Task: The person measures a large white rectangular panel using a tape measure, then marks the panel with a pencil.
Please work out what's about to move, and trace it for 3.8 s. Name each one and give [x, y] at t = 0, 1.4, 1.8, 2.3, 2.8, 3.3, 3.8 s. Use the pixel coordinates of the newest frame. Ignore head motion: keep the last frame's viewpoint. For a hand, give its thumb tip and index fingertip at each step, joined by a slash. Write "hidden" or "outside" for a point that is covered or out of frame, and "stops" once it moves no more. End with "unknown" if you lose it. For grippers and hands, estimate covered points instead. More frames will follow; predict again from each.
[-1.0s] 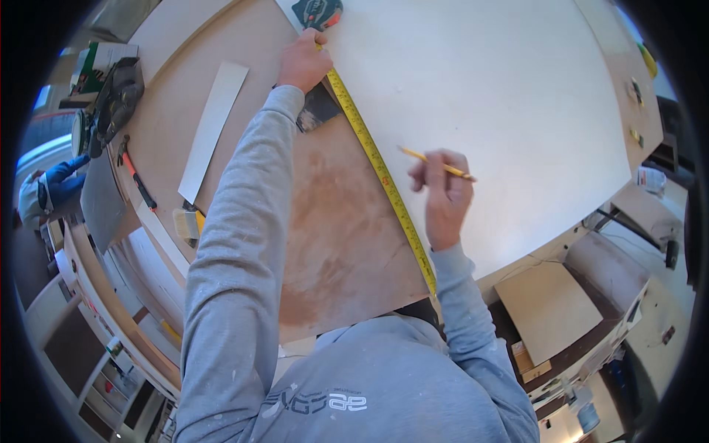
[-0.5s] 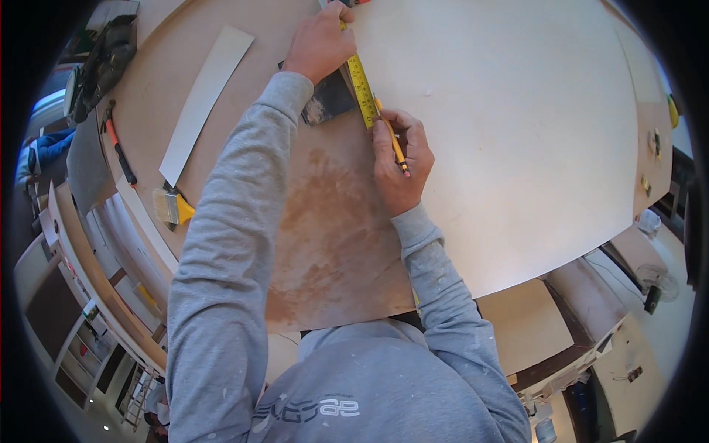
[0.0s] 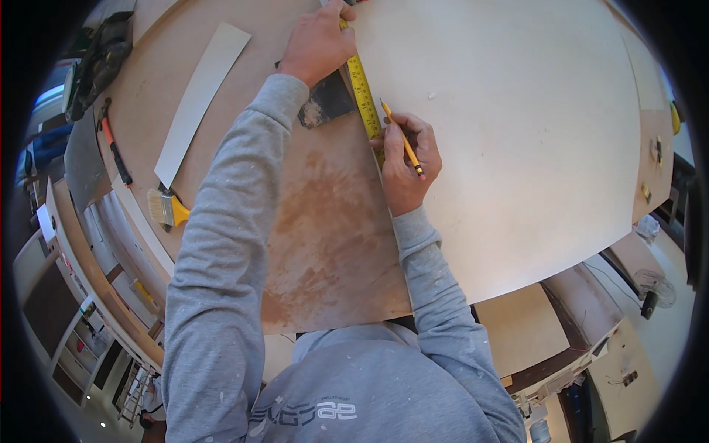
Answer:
yellow pencil: [403, 140] [404, 149] [404, 149] [403, 149] [405, 151] [419, 145] [449, 111]
left hand: [345, 26]/[345, 18] [347, 29]/[345, 21] [347, 30]/[347, 22] [345, 29]/[345, 21] [347, 29]/[347, 20] [355, 32]/[356, 11] [376, 3]/outside
right hand: [393, 123]/[394, 115] [392, 128]/[391, 122] [388, 131]/[390, 122] [388, 132]/[390, 123] [389, 132]/[391, 123] [414, 131]/[411, 119] [439, 92]/[433, 87]

